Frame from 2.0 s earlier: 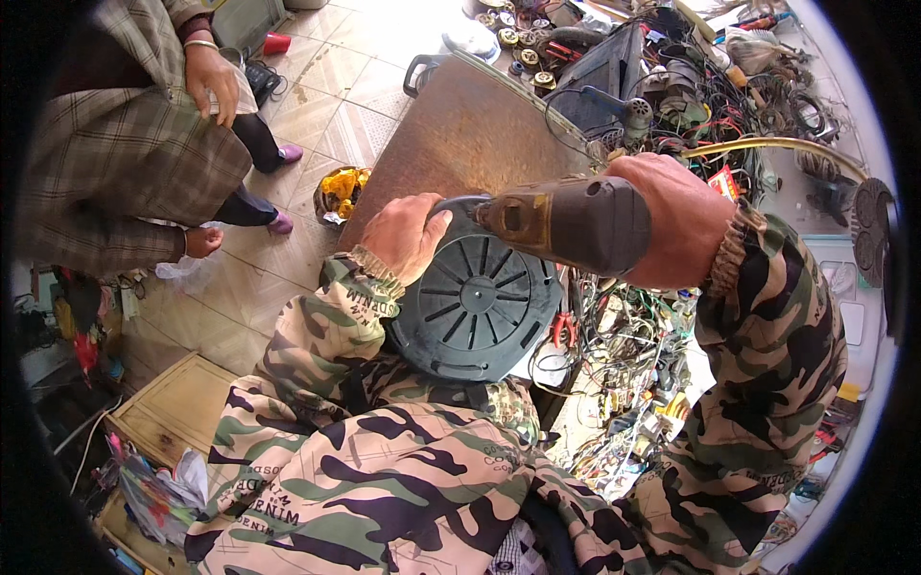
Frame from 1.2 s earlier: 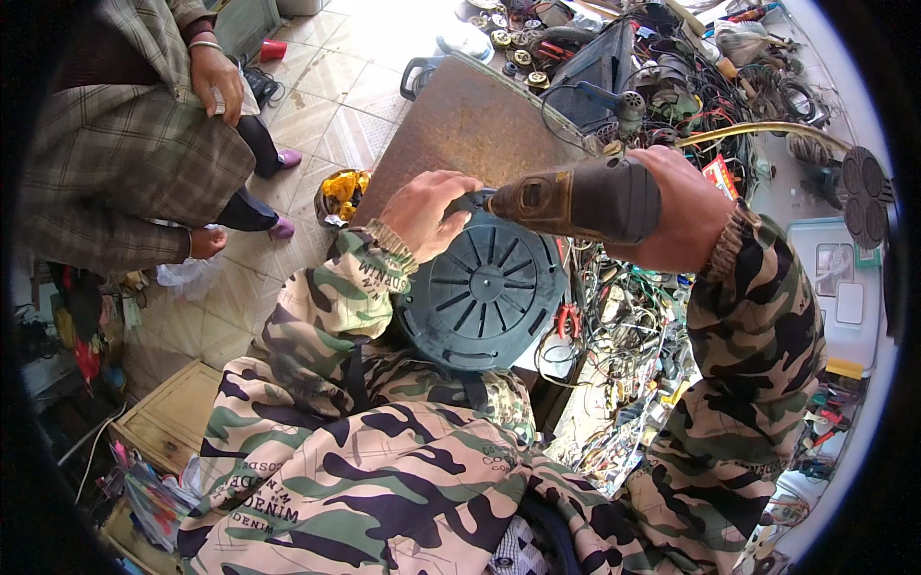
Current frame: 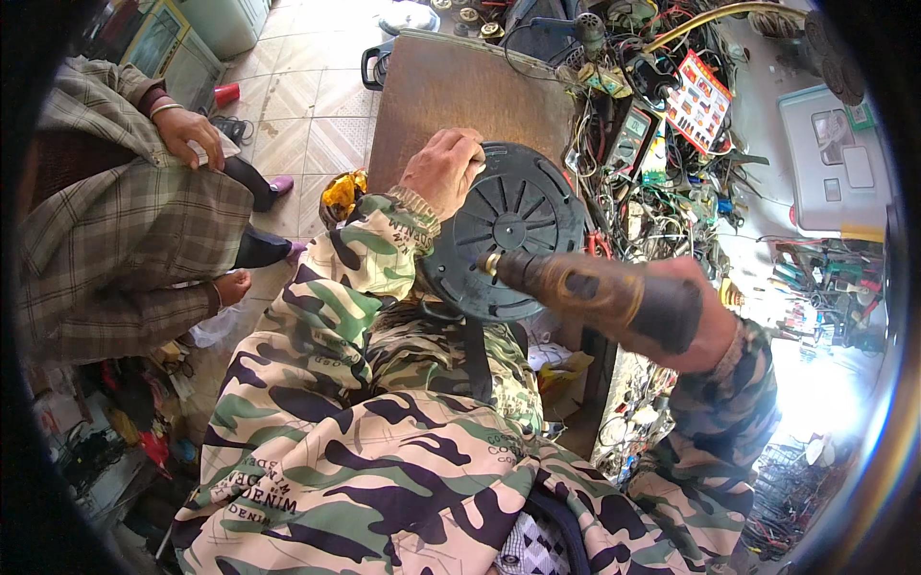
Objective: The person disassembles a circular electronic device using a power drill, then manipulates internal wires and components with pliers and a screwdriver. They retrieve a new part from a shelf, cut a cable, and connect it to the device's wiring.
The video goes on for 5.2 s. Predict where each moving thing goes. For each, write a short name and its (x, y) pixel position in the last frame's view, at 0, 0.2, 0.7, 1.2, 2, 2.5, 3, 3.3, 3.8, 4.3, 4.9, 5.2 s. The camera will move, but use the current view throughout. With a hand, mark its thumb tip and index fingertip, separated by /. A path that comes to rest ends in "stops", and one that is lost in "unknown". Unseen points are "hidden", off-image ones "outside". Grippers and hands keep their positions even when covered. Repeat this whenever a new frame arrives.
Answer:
yellow and black cordless drill: (604, 295) (573, 324) (582, 302) (552, 305) (548, 275) (547, 273) (578, 281) (630, 303) (636, 344) (640, 344) (633, 347) (639, 337)
left hand: (475, 164)/(476, 155) (476, 164)/(476, 156) (487, 159)/(486, 150) (493, 170)/(491, 164) (379, 202)/(388, 197) (452, 278)/(450, 245) (452, 270)/(456, 251) (450, 244)/(449, 242) (496, 239)/(490, 241) (498, 235)/(491, 238) (498, 240)/(493, 240) (506, 256)/(503, 250)
right hand: (611, 336)/(604, 297) (586, 364)/(588, 324) (587, 349)/(589, 310) (582, 360)/(573, 320) (579, 312)/(587, 286) (584, 314)/(573, 280) (592, 326)/(594, 296) (631, 349)/(626, 306) (638, 384)/(648, 343) (638, 385)/(650, 345) (647, 369)/(656, 341) (651, 365)/(662, 337)

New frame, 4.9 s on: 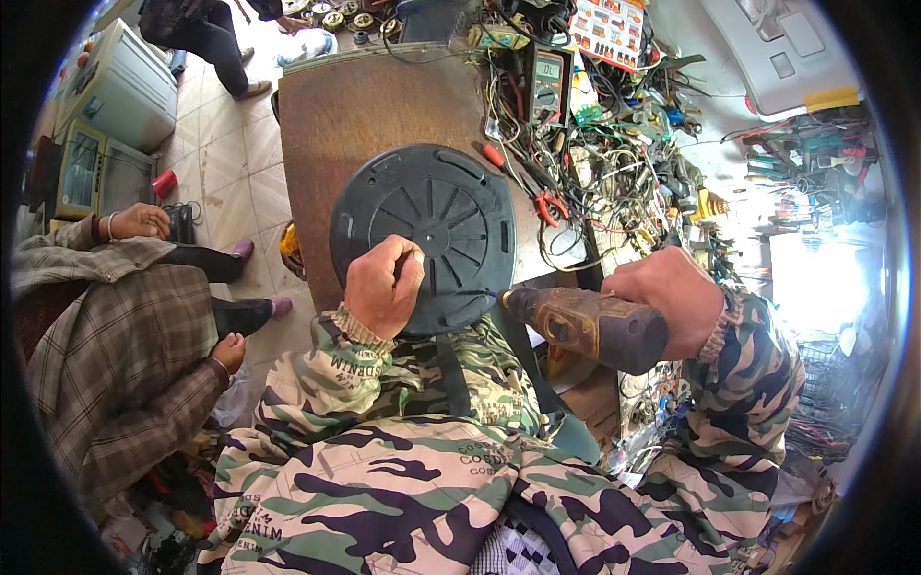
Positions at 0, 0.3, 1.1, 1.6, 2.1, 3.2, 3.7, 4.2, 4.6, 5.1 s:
yellow and black cordless drill: (593, 325) (597, 314) (621, 291) (612, 296) (614, 294) (602, 313) (610, 309) (643, 295) (621, 232) (513, 239)
left hand: (417, 252)/(415, 252) (432, 265)/(428, 259) (492, 305)/(485, 276) (491, 304)/(484, 276) (491, 303)/(483, 277) (489, 303)/(484, 278) (491, 304)/(487, 286) (484, 298)/(472, 296) (466, 257)/(458, 263) (379, 120)/(382, 117)
right hand: (615, 345)/(619, 309) (618, 340)/(624, 303) (643, 318)/(636, 285) (636, 320)/(625, 287) (637, 319)/(631, 288) (631, 339)/(628, 295) (637, 335)/(634, 297) (654, 314)/(638, 278) (605, 269)/(606, 248) (532, 253)/(531, 236)

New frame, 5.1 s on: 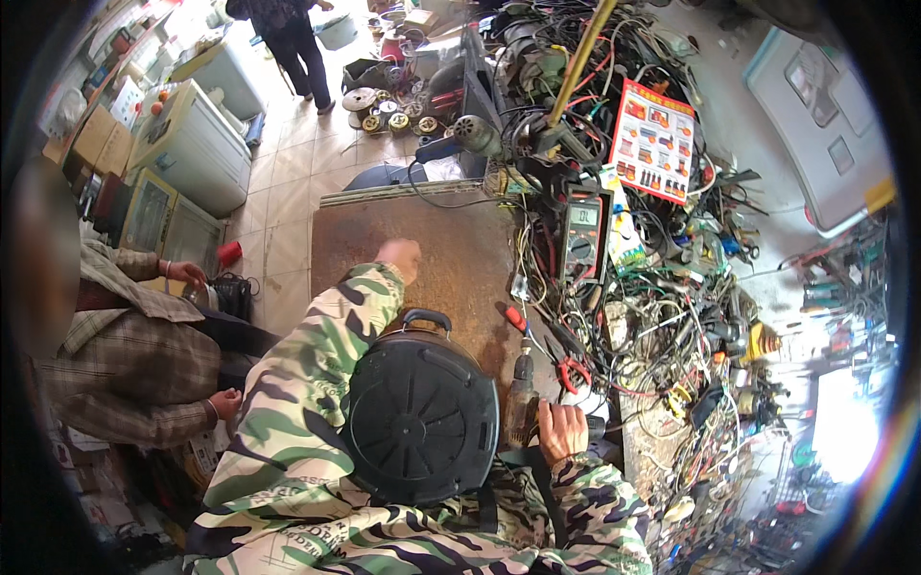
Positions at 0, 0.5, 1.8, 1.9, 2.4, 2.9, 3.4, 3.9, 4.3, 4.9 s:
yellow and black cordless drill: (522, 407) (529, 386) stops
round black ribbed base cover: (417, 423) (417, 423) (665, 342) (656, 339) (632, 347) stops
green-rimmed electric cooking pot: (422, 395) (422, 395) (419, 409) (416, 410) (413, 410) (381, 399) (365, 377) (367, 378) (379, 380) (378, 380)
red-handled needle-nose pliers: (571, 369) (571, 369) (571, 369) (571, 369) (571, 369) (571, 369) (571, 369) (568, 363) (572, 350) (585, 384)
left hand: (411, 264)/(416, 259) (409, 266)/(410, 246) (336, 453)/(332, 433) (352, 458)/(346, 435) (332, 447)/(321, 426) (326, 455)/(328, 435) (329, 458)/(332, 451) (306, 414)/(284, 404) (320, 417)/(305, 402) (320, 417)/(292, 399)
right hand: (546, 417)/(547, 401) (549, 406)/(552, 378) (694, 372)/(690, 365) (688, 369)/(686, 363) (529, 429)/(521, 420) (464, 420)/(468, 409) (490, 397)/(487, 395) (566, 374)/(574, 370) (572, 365)/(582, 354) (585, 383)/(580, 382)

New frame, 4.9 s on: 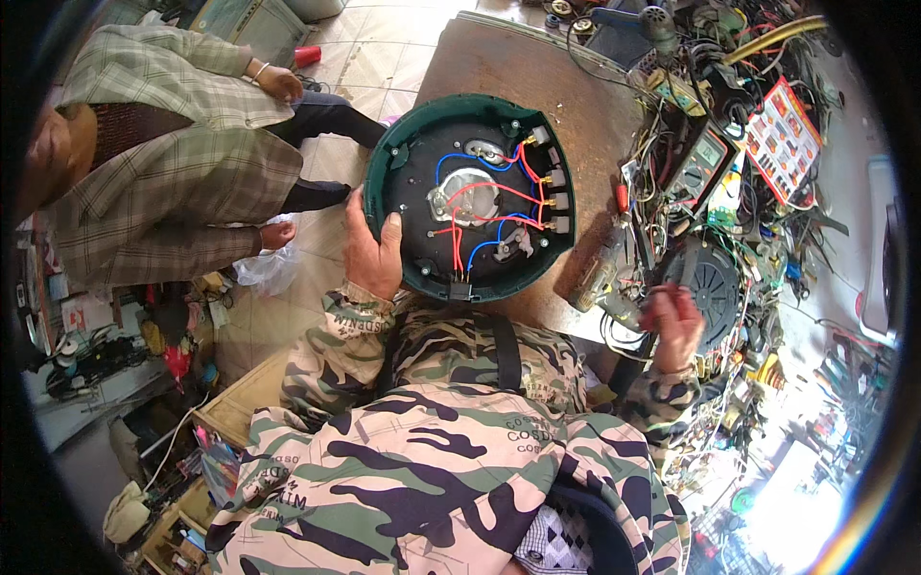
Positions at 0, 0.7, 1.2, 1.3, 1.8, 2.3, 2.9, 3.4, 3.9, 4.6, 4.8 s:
red-handled needle-nose pliers: (662, 295) (508, 290) (496, 287) (493, 287) (487, 288) (519, 274) (514, 291) (533, 287) (546, 266) (535, 253) (542, 249)
left hand: (390, 216)/(363, 188) (469, 303)/(450, 280) (477, 295)/(456, 283) (479, 293)/(456, 281) (482, 290)/(461, 285) (479, 297)/(454, 280) (453, 259)/(454, 245) (467, 222)/(470, 210) (482, 222)/(481, 209) (481, 222)/(482, 211) (451, 198)/(455, 177)
right hand: (661, 294)/(655, 292) (545, 306)/(552, 304) (541, 306)/(551, 306) (535, 306)/(546, 306) (521, 303)/(534, 300) (531, 297)/(555, 290) (512, 306)/(521, 317) (530, 302)/(531, 289) (552, 279)/(568, 257) (536, 268)/(546, 257) (540, 262)/(550, 260)

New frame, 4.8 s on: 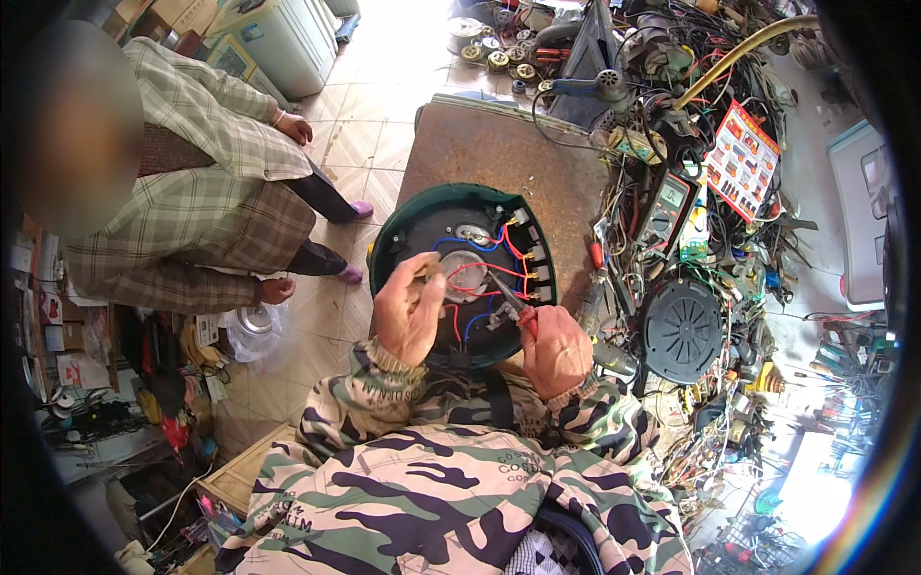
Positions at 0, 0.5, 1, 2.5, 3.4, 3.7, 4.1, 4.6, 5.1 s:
red-handled needle-nose pliers: (525, 313) (525, 319) (533, 312) (536, 311) (527, 318) (529, 314) (527, 315) (528, 318) (504, 319)
left hand: (442, 278)/(443, 259) (467, 308)/(465, 285) (483, 297)/(483, 287) (479, 297)/(477, 293) (483, 295)/(487, 289) (487, 294)/(489, 284) (483, 292)/(491, 289) (484, 292)/(489, 291) (464, 297)/(462, 285)
right hand: (525, 324)/(534, 321) (526, 319)/(532, 318) (530, 313)/(540, 317) (527, 315)/(532, 313) (523, 322)/(531, 322) (525, 316)/(531, 303) (520, 318)/(528, 309) (522, 315)/(529, 311) (503, 321)/(512, 312)

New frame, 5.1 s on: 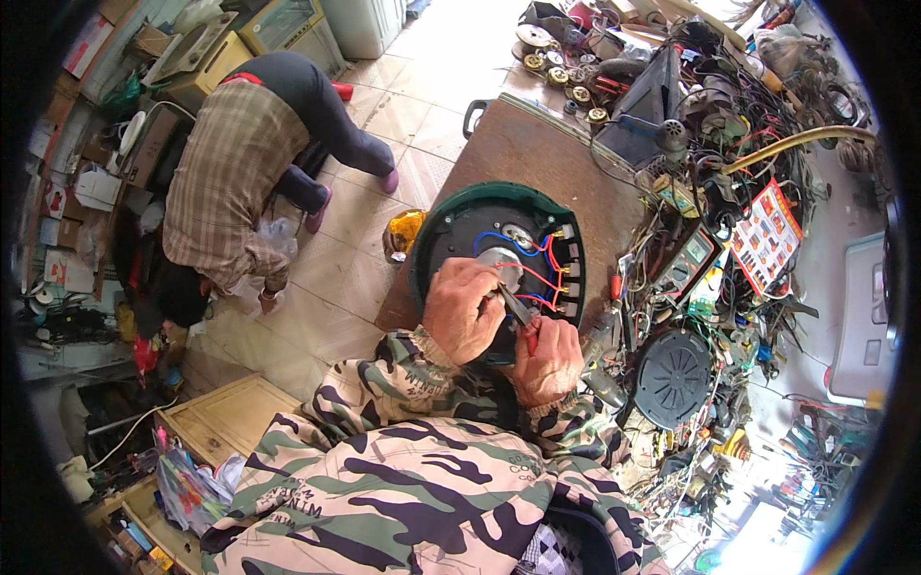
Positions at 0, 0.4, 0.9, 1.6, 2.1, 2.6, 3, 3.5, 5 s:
green-rimmed electric cooking pot: (498, 270) (498, 270) (498, 270) (494, 282) (496, 284) (500, 287) (487, 289) (485, 290) (505, 286)
red-handled needle-nose pliers: (528, 329) (549, 330) (584, 316) (621, 301) stops
left hand: (501, 297)/(503, 285) (516, 300)/(512, 298) (525, 317)/(523, 310) (446, 321)/(448, 305) (470, 317)/(470, 307) (471, 327)/(467, 323) (458, 313)/(456, 309) (347, 251)/(302, 213) (442, 301)/(441, 288)
right hand: (527, 331)/(539, 325) (541, 328)/(551, 323) (663, 288)/(655, 284) (577, 302)/(577, 311) (567, 328)/(554, 335) (541, 347)/(534, 348) (544, 346)/(537, 350) (546, 348)/(540, 357) (534, 352)/(530, 358)

